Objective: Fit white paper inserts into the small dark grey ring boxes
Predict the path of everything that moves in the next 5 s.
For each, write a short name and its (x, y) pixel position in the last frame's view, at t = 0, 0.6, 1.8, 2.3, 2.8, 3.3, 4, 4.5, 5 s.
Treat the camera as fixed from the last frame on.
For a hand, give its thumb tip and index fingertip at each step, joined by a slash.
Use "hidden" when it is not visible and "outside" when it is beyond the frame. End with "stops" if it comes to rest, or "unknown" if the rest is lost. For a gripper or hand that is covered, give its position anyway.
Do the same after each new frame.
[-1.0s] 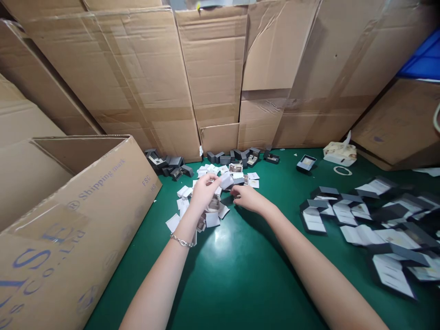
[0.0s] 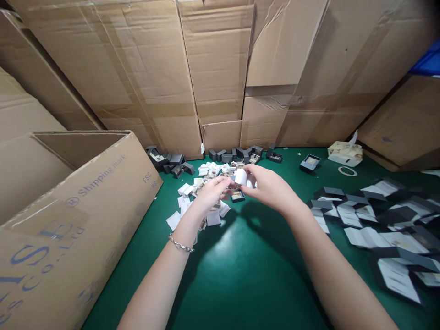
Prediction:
small dark grey ring box: (237, 194) (237, 194) (235, 186) (236, 184) stops
white folded paper insert: (242, 178) (264, 196) (272, 196) stops
left hand: (233, 181)/(233, 188) (229, 204)/(229, 208) (234, 197)/(232, 196) (236, 191)/(231, 182) (239, 187)/(233, 171) (241, 198)/(236, 175) (237, 188)/(236, 174) (238, 185)/(238, 177) (246, 193)/(236, 175)
right hand: (244, 185)/(241, 175) (256, 183)/(257, 185) (240, 187)/(232, 184) (243, 176)/(236, 178) (242, 178)/(233, 177) (245, 183)/(235, 185) (240, 186)/(232, 189) stops

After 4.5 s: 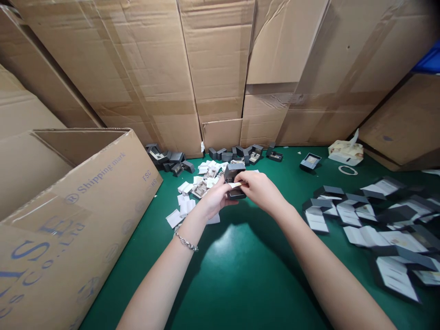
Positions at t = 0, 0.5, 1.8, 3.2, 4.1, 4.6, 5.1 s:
small dark grey ring box: (234, 180) (234, 179) (229, 185) (238, 189) (238, 188) (235, 189) (239, 194)
left hand: (238, 184)/(238, 175) (245, 191)/(236, 174) (237, 189)/(237, 181) (241, 198)/(241, 186) (242, 197)/(243, 187) (232, 186)/(235, 181) (236, 188)/(239, 186)
right hand: (244, 184)/(235, 186) (242, 184)/(235, 186) (238, 181)/(245, 185) (236, 182)/(235, 184) (244, 186)/(233, 164) (239, 184)/(232, 166) (238, 200)/(229, 184)

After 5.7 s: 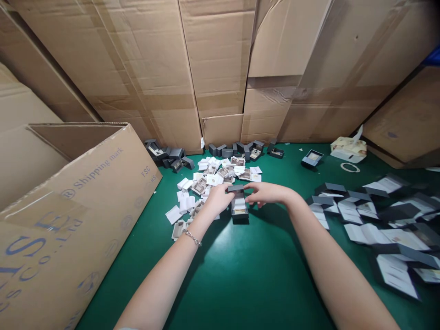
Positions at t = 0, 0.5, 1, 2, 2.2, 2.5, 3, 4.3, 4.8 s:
white folded paper insert: (266, 191) (261, 191) (250, 168) (232, 169) (232, 170) (234, 166) (233, 166) (228, 169) (225, 165)
left hand: (233, 193)/(237, 191) (240, 194)/(235, 181) unknown
right hand: (246, 201)/(242, 191) (259, 197)/(263, 186) (247, 177)/(246, 167) (234, 181)/(233, 163) (232, 182)/(231, 164) (232, 181)/(234, 154) (235, 172)/(233, 173) (241, 175)/(232, 177) (230, 180)/(226, 166)

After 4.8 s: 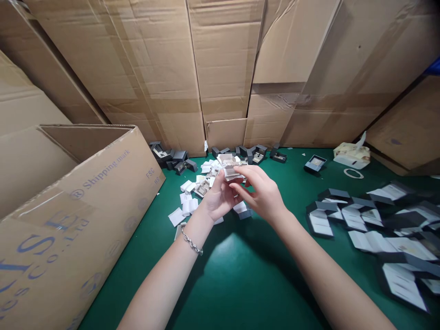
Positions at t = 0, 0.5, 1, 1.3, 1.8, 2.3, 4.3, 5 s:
white folded paper insert: (232, 170) (234, 171) (234, 173) (234, 173) (240, 185) (239, 185) (238, 175) (243, 181)
left hand: (223, 168)/(239, 170) (227, 169)/(246, 175) (226, 173)/(247, 176) (228, 175)/(245, 177) (231, 182)/(245, 183) (231, 180)/(247, 183) (236, 176)/(238, 163) (250, 197)/(246, 175)
right hand: (235, 183)/(231, 170) (238, 180)/(235, 179) (235, 183)/(233, 185) (234, 183)/(234, 187) (234, 196)/(233, 166) (234, 192)/(231, 169) unknown

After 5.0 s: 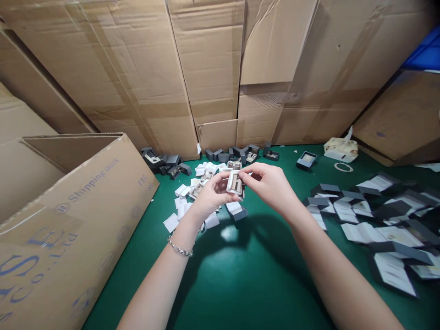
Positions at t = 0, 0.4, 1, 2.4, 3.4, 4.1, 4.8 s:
small dark grey ring box: (236, 210) (236, 210) (236, 210) (236, 210) (236, 210) (235, 204) (232, 193)
white folded paper insert: (234, 182) (234, 184) (224, 181) (232, 182) (230, 182) (249, 168) (234, 179)
left hand: (241, 199)/(237, 176) (240, 197)/(234, 178) (235, 185)/(226, 177) (231, 175)/(233, 179) (226, 174)/(230, 173) (250, 209)/(234, 204) (235, 199)/(224, 175)
right hand: (242, 174)/(238, 178) (241, 176)/(237, 181) (233, 188)/(221, 177) (229, 190)/(224, 173) (233, 190)/(221, 169) (246, 169)/(241, 163) (230, 183)/(233, 166)

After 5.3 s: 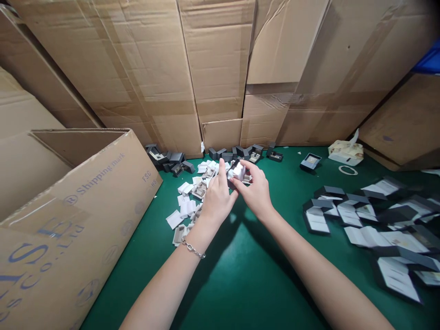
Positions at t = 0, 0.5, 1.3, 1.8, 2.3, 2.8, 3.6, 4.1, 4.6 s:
small dark grey ring box: (234, 175) (242, 168) (242, 168) (241, 167) (241, 167) (238, 169) (240, 173) stops
left hand: (236, 187)/(221, 158) (235, 184)/(228, 160) (234, 183)/(231, 164) (234, 184)/(225, 163) (236, 184)/(226, 163) (237, 185)/(228, 164) (236, 188)/(224, 163) (237, 188)/(227, 163) (235, 186)/(224, 160)
right hand: (233, 178)/(238, 162) (230, 181)/(232, 165) (232, 182)/(228, 168) (232, 178)/(227, 168) (236, 178)/(228, 167) (236, 179)/(228, 173) (233, 179)/(228, 178) (235, 179)/(229, 178) (233, 181)/(225, 173)

